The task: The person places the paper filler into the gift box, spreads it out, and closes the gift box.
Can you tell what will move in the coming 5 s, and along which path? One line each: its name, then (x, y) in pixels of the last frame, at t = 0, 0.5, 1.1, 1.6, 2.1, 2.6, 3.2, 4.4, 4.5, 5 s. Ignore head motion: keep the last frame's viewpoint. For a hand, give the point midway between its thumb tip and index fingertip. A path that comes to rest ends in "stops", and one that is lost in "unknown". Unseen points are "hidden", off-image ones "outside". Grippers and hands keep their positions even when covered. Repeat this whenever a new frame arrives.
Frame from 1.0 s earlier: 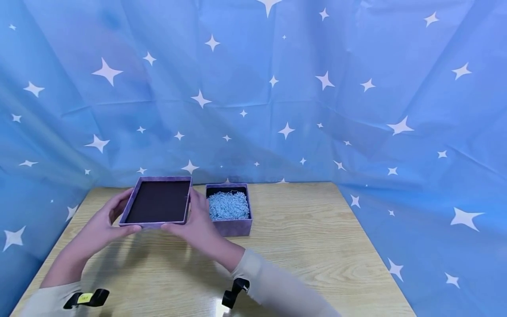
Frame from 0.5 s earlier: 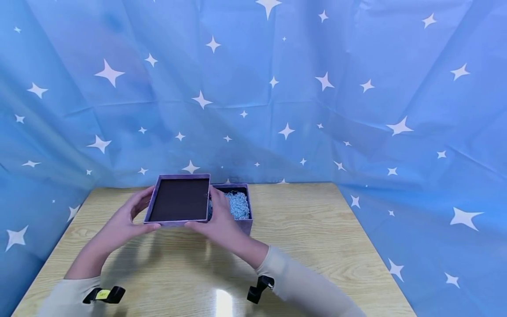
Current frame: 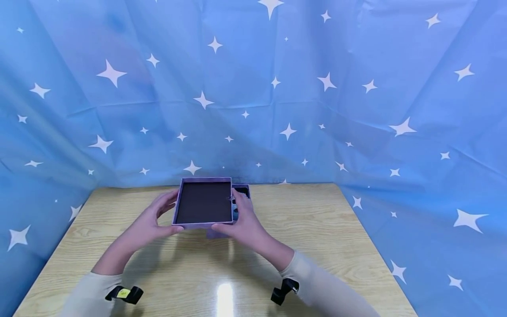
purple gift box lid with ribbon bow: (204, 203) (224, 205) (237, 209) (234, 209) (236, 211) (233, 204) (232, 207) (231, 200) stops
left hand: (188, 208) (207, 211) (218, 216) (213, 212) (214, 210) (214, 208) (212, 203) (218, 204) stops
right hand: (229, 206) (248, 207) (260, 211) (263, 213) (267, 207) (265, 207) (264, 204) (255, 202) stops

